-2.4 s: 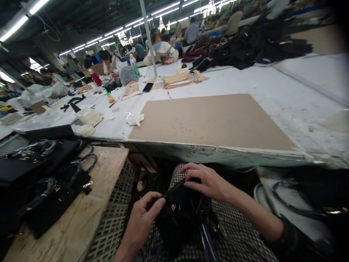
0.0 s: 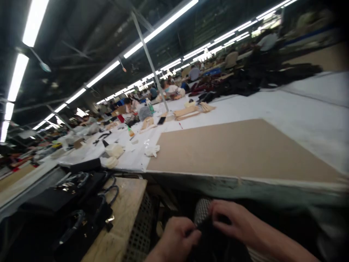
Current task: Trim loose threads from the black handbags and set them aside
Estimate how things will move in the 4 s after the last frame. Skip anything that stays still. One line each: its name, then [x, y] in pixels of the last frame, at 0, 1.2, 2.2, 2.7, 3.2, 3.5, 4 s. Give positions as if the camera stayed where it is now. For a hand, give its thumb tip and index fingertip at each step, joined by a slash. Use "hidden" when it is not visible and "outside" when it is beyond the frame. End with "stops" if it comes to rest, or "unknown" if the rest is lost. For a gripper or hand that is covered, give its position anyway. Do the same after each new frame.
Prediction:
black handbag with gold hardware: [213, 246] [213, 242] hidden hidden outside outside outside
left hand: [198, 236]/[196, 246] [207, 229]/[212, 225] unknown
right hand: [209, 217]/[212, 220] [216, 224]/[214, 221] unknown

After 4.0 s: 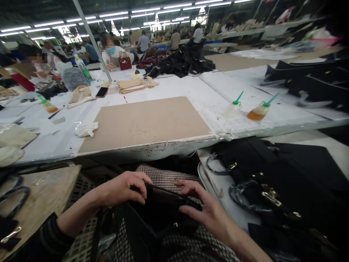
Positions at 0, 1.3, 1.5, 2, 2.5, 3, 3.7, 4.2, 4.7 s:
left hand: [147, 204]/[147, 202] [148, 202]/[145, 200] [150, 194]/[145, 195] [150, 188]/[145, 190] [149, 190]/[143, 192] [149, 185]/[142, 191] [148, 184]/[142, 188] [151, 184]/[149, 181] [155, 187]/[156, 185]
right hand: [183, 207]/[184, 196] [175, 213]/[167, 197] [182, 202]/[182, 195] [180, 195]/[177, 186] [182, 195]/[175, 192] [178, 192]/[182, 199] [177, 189]/[175, 183] [176, 187]/[169, 185] [161, 192]/[162, 194]

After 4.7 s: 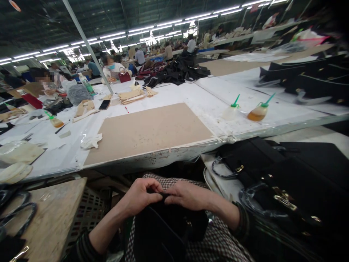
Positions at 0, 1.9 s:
black handbag with gold hardware: [166, 229] [157, 195]
left hand: [161, 197]/[162, 194] [149, 202]/[152, 190]

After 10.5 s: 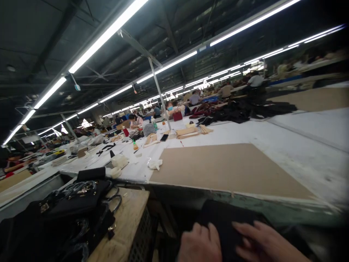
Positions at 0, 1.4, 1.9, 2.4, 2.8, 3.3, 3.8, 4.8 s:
black handbag with gold hardware: [229, 229] [248, 256] outside outside [202, 253] [198, 253] [202, 254] [202, 260]
left hand: [208, 238]/[211, 228] [215, 255]/outside outside outside outside [177, 233]/[174, 240] [182, 235]/[179, 241] [182, 237]/[181, 242]

